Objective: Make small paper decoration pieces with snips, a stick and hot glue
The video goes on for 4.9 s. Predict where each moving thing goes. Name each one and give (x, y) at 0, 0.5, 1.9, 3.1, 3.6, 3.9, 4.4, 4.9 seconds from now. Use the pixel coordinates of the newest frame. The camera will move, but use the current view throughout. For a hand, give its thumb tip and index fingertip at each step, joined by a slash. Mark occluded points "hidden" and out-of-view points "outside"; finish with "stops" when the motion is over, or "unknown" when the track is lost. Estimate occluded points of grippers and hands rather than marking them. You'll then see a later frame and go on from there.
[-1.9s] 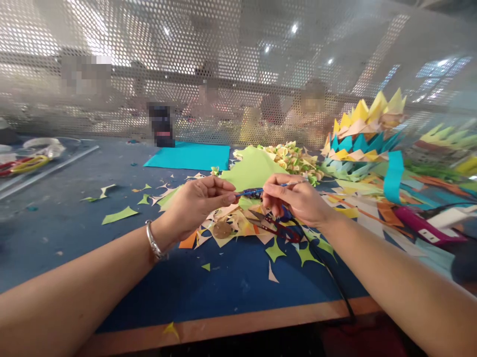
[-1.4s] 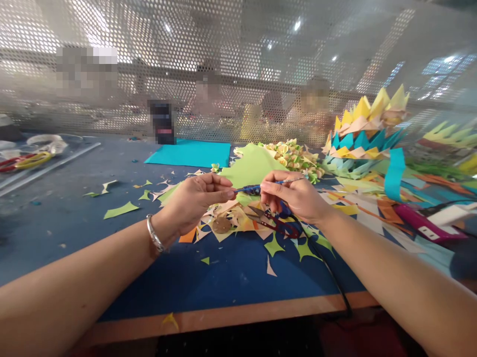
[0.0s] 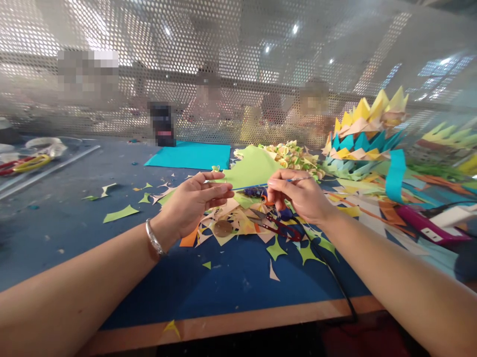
thin blue stick with white tip: (260, 185) (260, 185) (260, 192) (257, 200) (261, 207) (257, 209) (249, 224) (249, 224)
short pale stick: (216, 180) (216, 181) (213, 180) (208, 177) (209, 178) (211, 181) (217, 185) (226, 193)
left hand: (230, 185)/(224, 178) (230, 185)/(224, 177) (227, 184)/(218, 172) (224, 182)/(214, 172) (224, 182)/(212, 174) (227, 186)/(217, 176) (232, 190)/(222, 179) (242, 201)/(232, 187)
right hand: (267, 182)/(272, 195) (267, 182)/(271, 196) (261, 195)/(263, 205) (258, 203)/(260, 212) (258, 207)/(265, 215) (257, 214)/(266, 219) (261, 203)/(262, 206) (249, 206)/(249, 207)

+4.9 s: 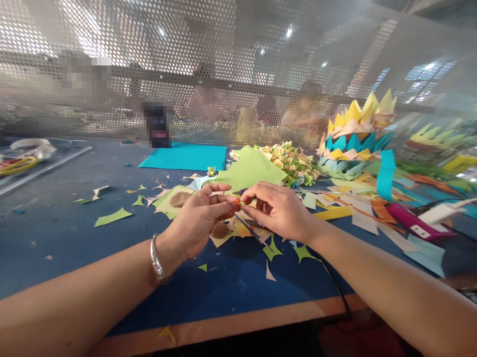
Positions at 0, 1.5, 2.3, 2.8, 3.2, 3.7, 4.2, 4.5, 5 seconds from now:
short pale stick: (221, 194) (214, 188) (217, 193) (219, 193) (220, 193) (216, 189) (228, 203) (229, 203) (232, 200)
left hand: (238, 202)/(228, 188) (230, 192)/(222, 185) (223, 195)/(221, 194) (241, 230)/(250, 236) (229, 192)/(225, 195) (235, 195)/(226, 192) (247, 210)/(236, 205) (249, 213)/(240, 199) (247, 205)/(239, 197)
right hand: (245, 207)/(245, 207) (249, 212)/(255, 216) (253, 217)/(258, 223) (256, 224)/(262, 230) (255, 236)/(266, 237) (264, 224)/(274, 227) (249, 211)/(249, 212) (250, 206)/(252, 212) (252, 199)/(252, 206)

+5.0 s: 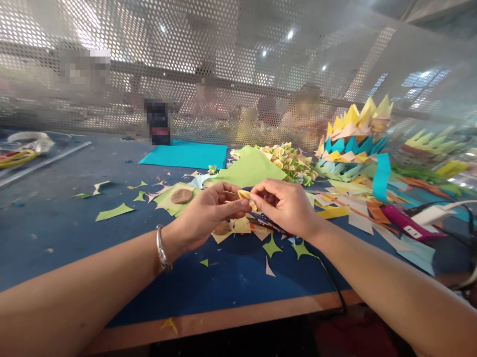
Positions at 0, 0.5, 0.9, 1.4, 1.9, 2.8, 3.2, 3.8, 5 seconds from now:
left hand: (249, 202)/(242, 195) (250, 206)/(245, 199) (250, 210)/(245, 200) (250, 211)/(245, 201) (251, 211)/(246, 203) (251, 209)/(246, 205) (251, 210)/(245, 206) (250, 211)/(247, 206) (245, 208)/(239, 205)
right hand: (254, 197)/(254, 204) (250, 201)/(252, 206) (249, 202)/(251, 207) (250, 202)/(252, 207) (251, 202)/(251, 207) (252, 205)/(253, 210) stops

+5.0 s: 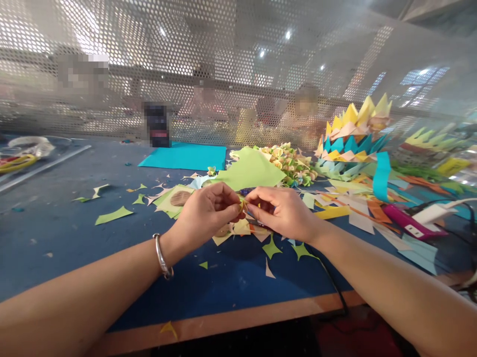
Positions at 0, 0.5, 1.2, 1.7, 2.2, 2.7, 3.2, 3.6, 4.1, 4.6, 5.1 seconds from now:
short pale stick: hidden hidden hidden hidden (230, 201) (224, 192) hidden hidden hidden hidden (229, 196)
small yellow paper flower: (243, 203) (241, 202) (242, 204) (242, 206) (240, 204) (239, 213) (241, 212) (245, 202) (249, 199) stops
left hand: (244, 210)/(238, 206) (236, 211)/(235, 213) (244, 208)/(238, 207) (244, 210)/(239, 212) (242, 203)/(235, 206) (238, 207)/(236, 211) (240, 199)/(238, 202) (232, 193)/(230, 195) (235, 203)/(239, 204) (236, 203)/(242, 202) (243, 202)/(239, 193)
right hand: (248, 208)/(247, 211) (246, 208)/(246, 210) (247, 210)/(244, 211) (248, 209)/(245, 212) (247, 210)/(244, 213) (245, 220)/(237, 210) (246, 221)/(246, 215) (246, 211)/(247, 206) (248, 207)/(249, 202) stops

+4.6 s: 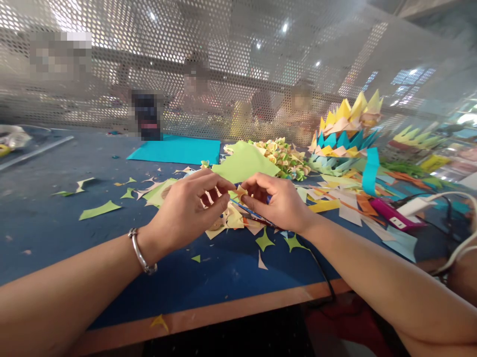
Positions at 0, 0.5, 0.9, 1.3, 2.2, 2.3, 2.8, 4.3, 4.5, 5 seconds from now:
small yellow paper flower: (241, 192) (241, 192) (241, 193) (239, 197) (239, 196) (239, 195) (240, 196) (239, 198) (239, 198) (238, 202)
left hand: (229, 196)/(235, 195) (236, 195)/(232, 186) (236, 195)/(230, 186) (235, 194)/(230, 189) (237, 194)/(232, 190) (236, 195)/(232, 191) (232, 199)/(234, 199) (236, 204)/(237, 199) (235, 204)/(237, 200) (234, 206)/(235, 205)
right hand: (240, 201)/(242, 196) (242, 201)/(242, 196) (242, 202)/(241, 198) (242, 204)/(240, 200) (242, 204)/(240, 200) (242, 203)/(241, 199) (239, 206)/(240, 201) (240, 206)/(240, 203) (240, 207)/(241, 203) (238, 210)/(239, 207)

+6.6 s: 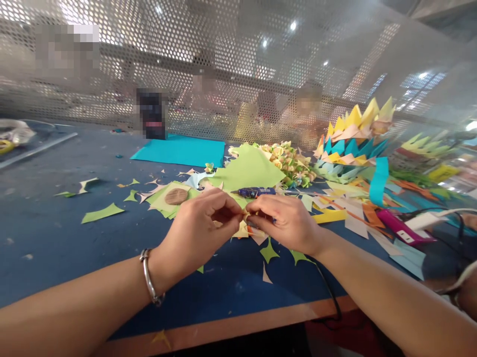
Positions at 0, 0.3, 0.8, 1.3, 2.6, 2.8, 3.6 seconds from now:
short pale stick: hidden hidden hidden (215, 188) (207, 179) (207, 178) (204, 183)
small yellow paper flower: (245, 214) (245, 214) (240, 216) (227, 190) (218, 178) (218, 177) (217, 183)
blue hot glue gun: (264, 193) (264, 193) (264, 193) (269, 193) (274, 171) (274, 169) (274, 174)
left hand: (237, 217)/(241, 220) (235, 215)/(241, 221) (232, 221)/(236, 227) (224, 191)/(222, 193) (219, 182)/(210, 183) (219, 182)/(211, 182) (212, 186)/(208, 187)
right hand: (247, 217)/(246, 218) (246, 216)/(243, 218) (244, 220)/(242, 227) (267, 198)/(275, 203) (274, 175)/(268, 181) (275, 175)/(266, 180) (269, 187)/(275, 195)

